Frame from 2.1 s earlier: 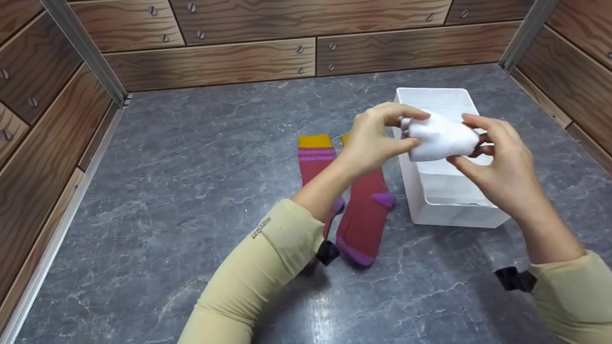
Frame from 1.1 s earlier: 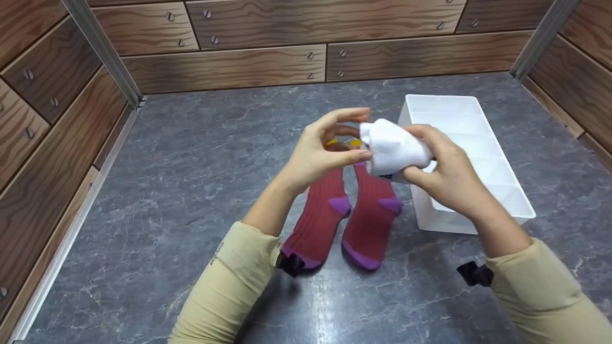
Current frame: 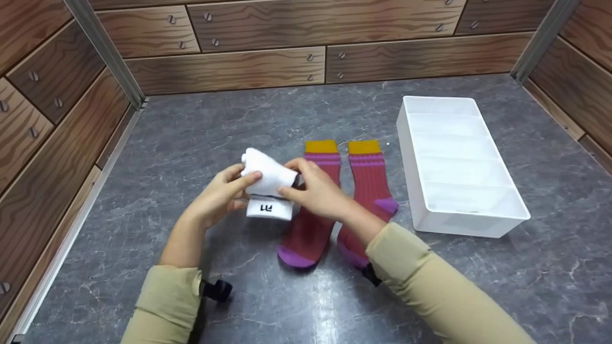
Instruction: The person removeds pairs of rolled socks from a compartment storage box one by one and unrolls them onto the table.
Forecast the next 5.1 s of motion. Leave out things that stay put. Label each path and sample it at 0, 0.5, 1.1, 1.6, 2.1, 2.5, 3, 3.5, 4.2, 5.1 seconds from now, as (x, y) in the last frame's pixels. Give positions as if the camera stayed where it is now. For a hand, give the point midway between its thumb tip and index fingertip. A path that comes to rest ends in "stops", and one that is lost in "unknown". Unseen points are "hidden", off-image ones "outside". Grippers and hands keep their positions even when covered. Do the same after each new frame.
white sock with black stripes: (269, 180) (252, 203) (248, 206) (245, 206) (248, 207) (249, 211) (247, 218) (250, 212) (249, 216) (248, 208)
white sock with black stripes: (269, 180) (252, 199) (247, 201) (245, 197) (251, 197) (253, 205) (252, 213) (258, 212) stops
left hand: (271, 176) (254, 195) (245, 198) (260, 218) (264, 229) (262, 238) (265, 203) (265, 216) (265, 214) (265, 225)
right hand: (292, 184) (275, 205) (273, 205) (269, 219) (275, 207) (287, 197) (283, 202) (283, 196) (288, 188) (291, 191)

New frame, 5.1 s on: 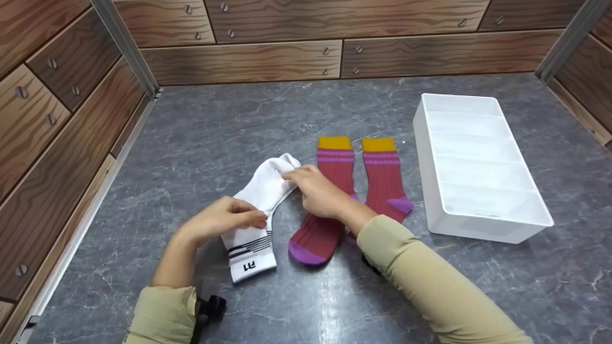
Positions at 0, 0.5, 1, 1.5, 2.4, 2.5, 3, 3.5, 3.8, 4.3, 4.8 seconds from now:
white sock with black stripes: (259, 203) (256, 200) (241, 190) (236, 189) (239, 190) (243, 190) (259, 188) (267, 191) stops
white sock with black stripes: (268, 205) (264, 205) (247, 201) (241, 202) (244, 203) (249, 200) (281, 188) (290, 195) (287, 194) (274, 203) (273, 203)
left hand: (276, 221) (269, 222) (243, 205) (236, 195) (237, 188) (242, 187) (264, 182) (276, 181) (265, 184) (260, 206) (260, 211)
right hand: (303, 187) (305, 194) (296, 205) (279, 217) (291, 215) (290, 220) (282, 240) (279, 247) (285, 225) (298, 192) (300, 195)

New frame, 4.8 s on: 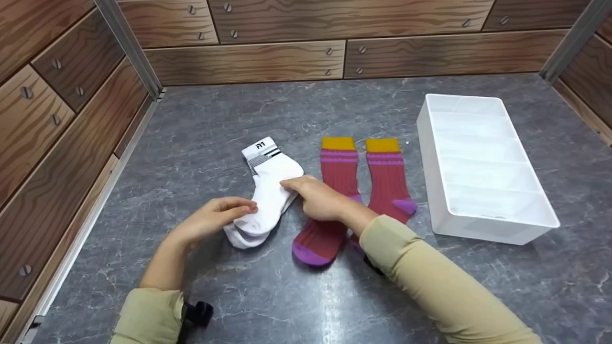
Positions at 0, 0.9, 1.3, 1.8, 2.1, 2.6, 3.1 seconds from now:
white sock with black stripes: (269, 193) (283, 197) (284, 196) (285, 198) (276, 197) (239, 191) (217, 201)
white sock with black stripes: (281, 204) (294, 215) (278, 213) stops
left hand: (263, 211) (268, 209) (254, 215) (255, 222) (246, 210) (205, 202) (182, 212)
right hand: (303, 196) (311, 199) (319, 180) (320, 185) (312, 178) (279, 170) (262, 186)

